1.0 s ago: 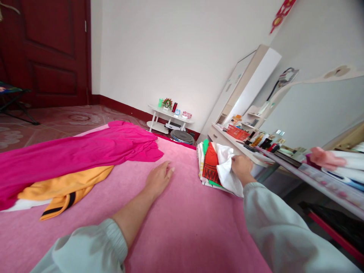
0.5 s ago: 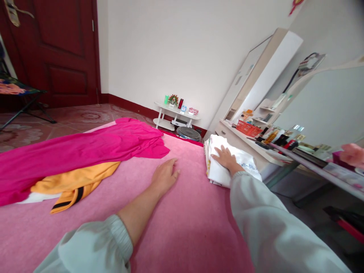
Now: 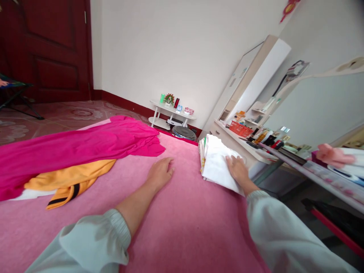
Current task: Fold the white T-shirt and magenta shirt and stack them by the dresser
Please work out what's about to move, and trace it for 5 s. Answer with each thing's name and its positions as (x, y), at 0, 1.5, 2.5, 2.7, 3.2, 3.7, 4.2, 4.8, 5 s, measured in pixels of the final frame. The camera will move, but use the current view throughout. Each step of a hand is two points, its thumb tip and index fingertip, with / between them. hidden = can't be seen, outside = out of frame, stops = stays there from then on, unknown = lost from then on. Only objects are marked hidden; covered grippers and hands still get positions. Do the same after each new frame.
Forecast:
magenta shirt: (78, 148) (78, 148) (76, 146) (68, 149) (115, 204) (171, 209) (130, 216) (135, 220) (133, 234)
right hand: (226, 160)/(228, 157) (167, 198)/(165, 188) (166, 200)/(163, 193) (165, 200)/(162, 194) unknown

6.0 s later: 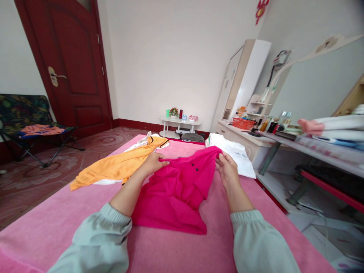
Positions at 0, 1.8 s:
left hand: (170, 164)/(162, 166) (162, 163)/(155, 157)
right hand: (217, 153)/(218, 150) (200, 171)/(204, 165)

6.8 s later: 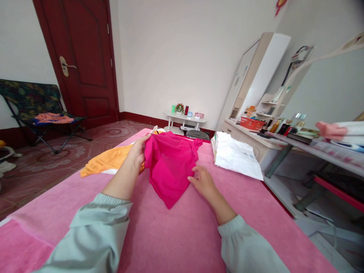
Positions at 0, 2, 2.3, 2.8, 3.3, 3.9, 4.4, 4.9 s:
magenta shirt: (172, 163) (173, 155) (171, 161) (171, 160) (172, 160) (185, 173) (171, 196) (177, 191)
left hand: (154, 136)/(155, 136) (138, 141)/(138, 144) (135, 142)/(135, 144) (137, 141)/(138, 143) (136, 140)/(137, 140) (131, 143)/(127, 144) (118, 170)/(114, 169) (187, 173)/(187, 165)
right hand: (189, 178)/(191, 171) (202, 173)/(199, 170) (196, 179)/(205, 187) (183, 186)/(189, 181) (199, 180)/(198, 178) (264, 215)/(251, 208) (249, 243)/(241, 241) (188, 168)/(187, 160)

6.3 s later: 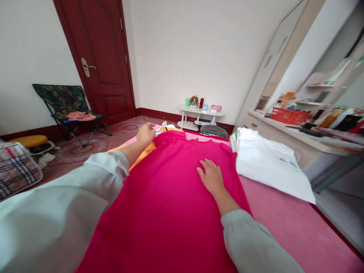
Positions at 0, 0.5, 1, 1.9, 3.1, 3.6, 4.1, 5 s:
magenta shirt: (173, 196) (176, 195) (179, 194) (184, 192) (185, 189) (183, 189) (187, 187) (186, 194)
right hand: (200, 168)/(201, 161) (199, 168)/(200, 161) (199, 168)/(200, 161) (199, 168)/(200, 161) (206, 139)/(208, 136) (179, 139)/(176, 129) (176, 131)/(175, 125) (197, 172)/(198, 159)

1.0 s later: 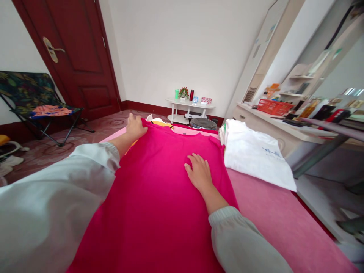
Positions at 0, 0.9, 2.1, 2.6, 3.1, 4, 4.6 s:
magenta shirt: (166, 192) (171, 190) (174, 185) (172, 186) (176, 183) (174, 191) (174, 191)
right hand: (187, 164)/(188, 156) (187, 164)/(188, 156) (195, 132)/(197, 129) (166, 134)/(162, 122) (162, 125)/(162, 118) (184, 168)/(185, 154) (189, 191)/(190, 173)

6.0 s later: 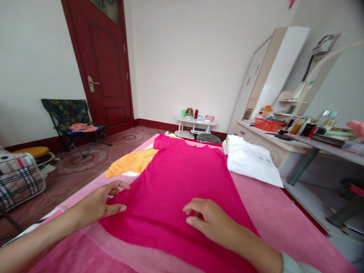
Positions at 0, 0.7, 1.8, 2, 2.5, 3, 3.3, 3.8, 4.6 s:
magenta shirt: (182, 193) (190, 187) (206, 185) (201, 185) (200, 194) (196, 194) (199, 194) (198, 191) (199, 182)
left hand: (128, 206)/(128, 195) (154, 160)/(151, 157) (202, 153)/(201, 149) (193, 157)/(191, 156) (159, 214)/(157, 205) (161, 216)/(162, 218) (181, 217)/(183, 216) (203, 217)/(199, 220) (194, 168)/(191, 161)
right hand: (189, 219)/(183, 216) (153, 201)/(149, 201) (154, 206)/(148, 202) (160, 198)/(160, 207) (183, 187)/(175, 178) (187, 169)/(184, 168) (193, 166)/(188, 164) (196, 170)/(191, 169) (196, 158)/(193, 156)

